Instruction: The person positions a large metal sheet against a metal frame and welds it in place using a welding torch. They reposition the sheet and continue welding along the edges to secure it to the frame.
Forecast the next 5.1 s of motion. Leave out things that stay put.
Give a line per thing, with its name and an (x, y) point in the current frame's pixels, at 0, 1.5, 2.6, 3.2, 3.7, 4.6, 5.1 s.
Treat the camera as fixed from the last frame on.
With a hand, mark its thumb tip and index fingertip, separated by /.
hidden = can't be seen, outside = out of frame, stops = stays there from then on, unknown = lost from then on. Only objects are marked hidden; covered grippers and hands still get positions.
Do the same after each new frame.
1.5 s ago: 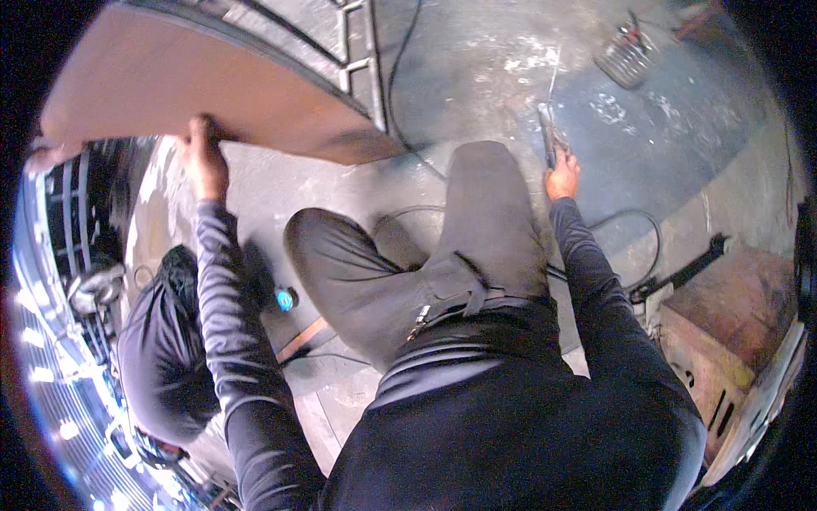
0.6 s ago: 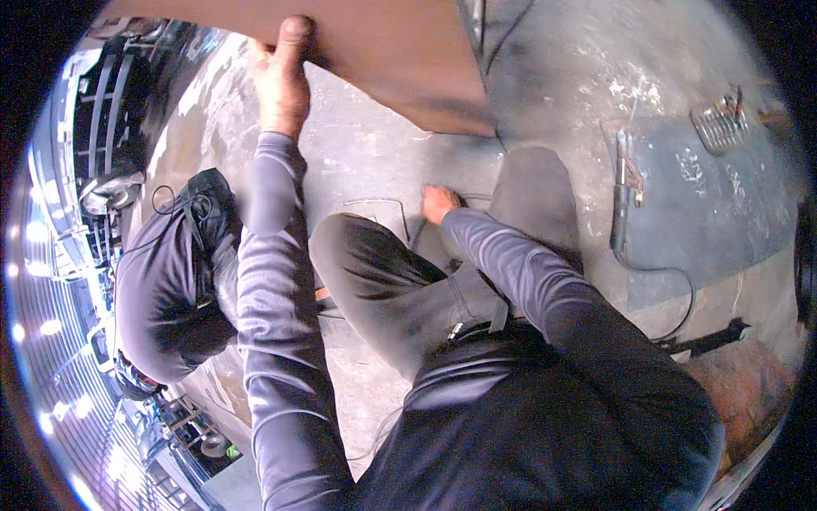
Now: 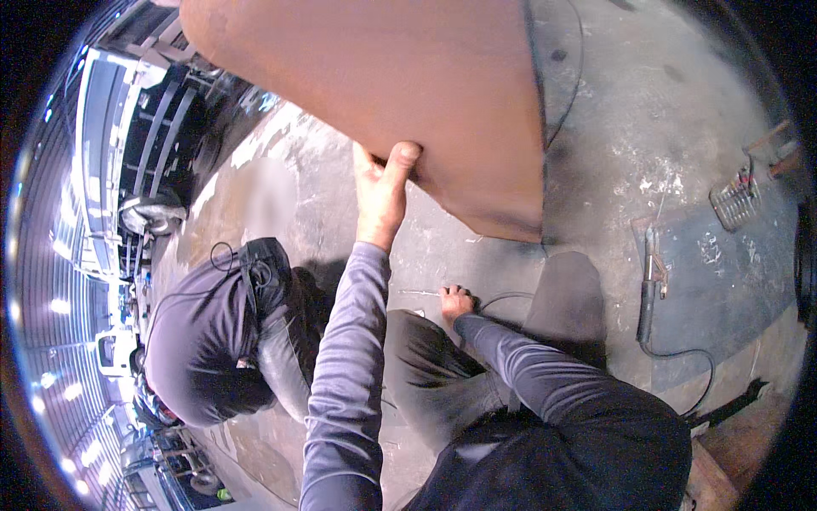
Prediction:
welding electrode holder: (651, 271) (651, 271) (651, 271) (645, 257) (680, 256) (611, 223) (576, 196)
large rusty metal sheet: (415, 96) (410, 134) (408, 184) (355, 124) (398, 94) (401, 79) (367, 80)
black ground cable with metal hook: (467, 300) (569, 281) (548, 252) (553, 261) stops
left hand: (413, 143)/(379, 119) (378, 139)/(377, 135) (365, 163)/(370, 150) (377, 159)/(364, 150) (403, 142)/(379, 121) (398, 132)/(380, 113) (390, 140)/(371, 122)
right hand: (446, 299)/(447, 289) (572, 294)/(574, 290) (544, 248)/(542, 241) (639, 282)/(653, 259) (675, 283)/(681, 264) (621, 241)/(623, 214) (568, 176)/(572, 161)

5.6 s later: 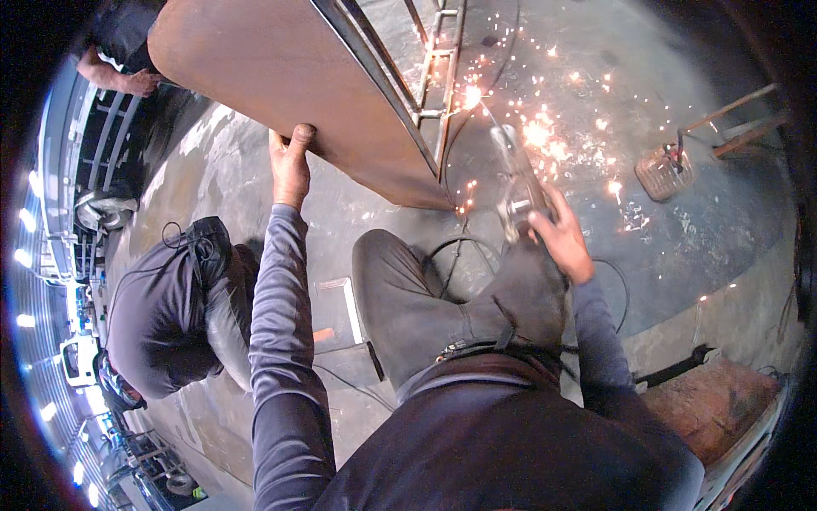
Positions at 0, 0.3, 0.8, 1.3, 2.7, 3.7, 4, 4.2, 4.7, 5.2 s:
welding electrode holder: (521, 189) (552, 276) (532, 289) (517, 284) (513, 291) (507, 286) (505, 286) stops
large rusty metal sheet: (294, 89) (318, 88) (311, 82) (307, 75) hidden (312, 81) (307, 82) stops
right hand: (529, 217)/(537, 188) (551, 312)/(566, 273) (540, 330)/(532, 287) (528, 321)/(521, 284) (522, 332)/(520, 304) (517, 323)/(522, 285) (517, 326)/(514, 288) (518, 322)/(516, 280) (518, 320)/(522, 282) (511, 320)/(517, 278)

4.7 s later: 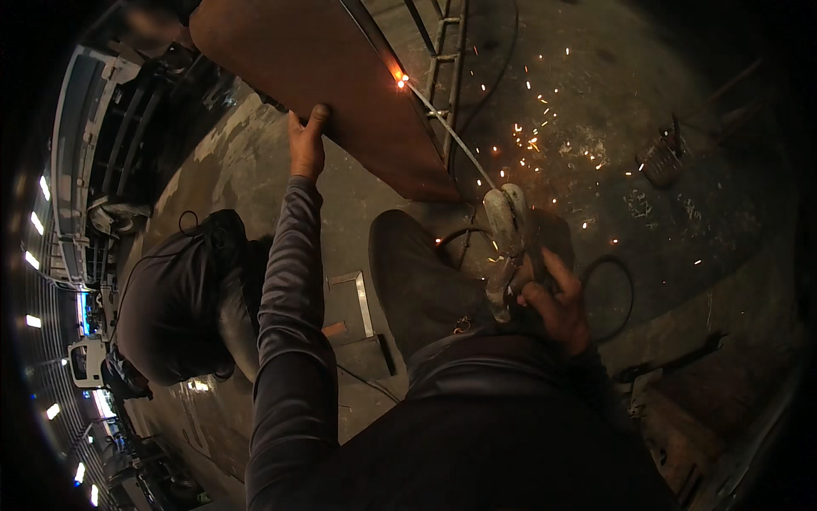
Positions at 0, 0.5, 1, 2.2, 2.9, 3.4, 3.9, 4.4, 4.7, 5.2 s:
welding electrode holder: (514, 253) (509, 251) (508, 252) (511, 250) (491, 253) (523, 244) (501, 259) (502, 252) stops
large rusty metal sheet: (325, 79) (320, 78) (279, 60) (322, 76) stops
right hand: (528, 287)/(529, 252) (520, 285)/(524, 249) (522, 283)/(521, 246) (524, 282)/(524, 247) (509, 285)/(524, 244) (534, 281)/(547, 241) (519, 295)/(530, 252) (521, 285)/(532, 247) stops

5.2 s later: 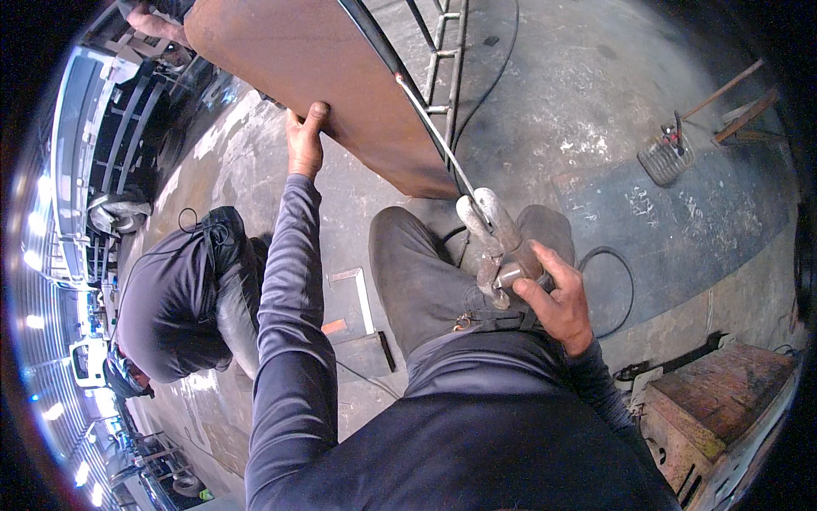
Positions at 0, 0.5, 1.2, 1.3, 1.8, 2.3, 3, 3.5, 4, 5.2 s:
welding electrode holder: (500, 249) (513, 259) (505, 249) (503, 249) (501, 251) (502, 250) (502, 248) (504, 245) (510, 244) (537, 234)
large rusty metal sheet: (323, 77) (324, 77) (326, 78) (326, 78) (296, 72) (309, 74) (329, 77) (323, 74) (333, 78) (340, 79)
right hand: (521, 282)/(530, 244) (527, 288)/(527, 254) (524, 283)/(532, 242) (523, 284)/(531, 242) (523, 285)/(522, 247) (525, 285)/(528, 247) (522, 281)/(530, 244) (523, 280)/(525, 244) (525, 279)/(534, 242) (537, 268)/(545, 230)

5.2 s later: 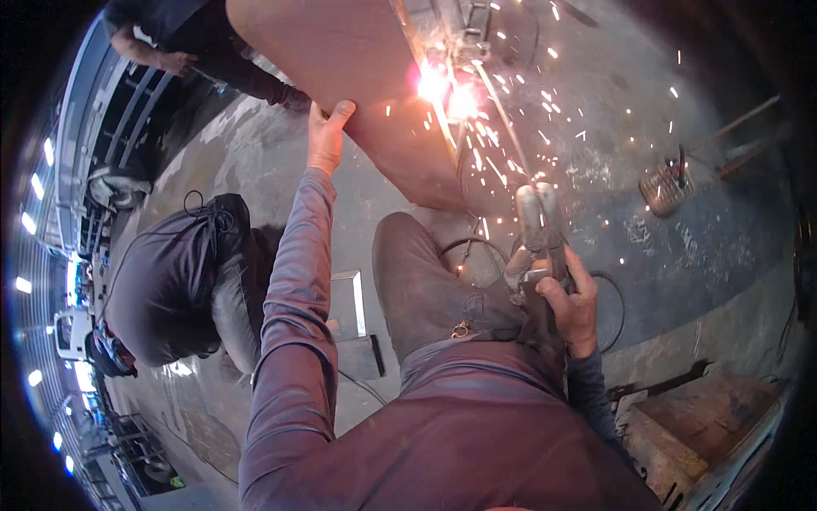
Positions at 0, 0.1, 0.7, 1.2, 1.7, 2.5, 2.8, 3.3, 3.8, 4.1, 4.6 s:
large rusty metal sheet: (364, 79) (366, 76) (376, 75) (372, 79) (372, 77) (374, 71) (384, 62) (391, 58) (390, 58) (387, 61) (382, 80)
right hand: (539, 281)/(549, 246) (557, 279)/(567, 249) (551, 289)/(565, 268) (543, 289)/(555, 268) (543, 290)/(555, 268) (543, 287)/(556, 267) stops

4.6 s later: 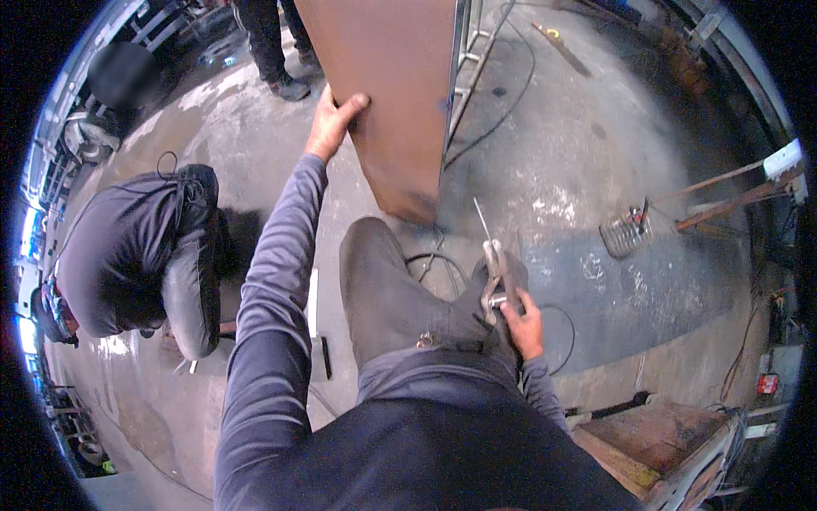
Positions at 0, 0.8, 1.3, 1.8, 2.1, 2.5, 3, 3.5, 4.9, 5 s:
welding electrode holder: (499, 278) (509, 281) (508, 276) (511, 286) (526, 286) (547, 298) (539, 261) (536, 263) hidden hidden
large rusty metal sheet: (393, 83) (423, 73) (427, 82) (404, 162) (400, 153) (387, 73) (371, 77) (343, 78) (397, 71) (400, 64)
left hand: (366, 96)/(352, 78) (377, 94)/(365, 76) (385, 88)/(376, 70) (375, 86)/(365, 63) (367, 90)/(359, 72) (362, 96)/(349, 80) (356, 100)/(345, 85) (341, 104)/(335, 93) (370, 100)/(356, 79) (374, 98)/(360, 79)
right hand: (504, 304)/(516, 288) (513, 302)/(520, 287) (515, 297)/(518, 289) (516, 302)/(518, 294) (526, 304)/(529, 295) (544, 312)/(544, 297) (535, 284)/(546, 264) (537, 286)/(550, 271) (434, 57)/(484, 20) (432, 34)/(477, 4)

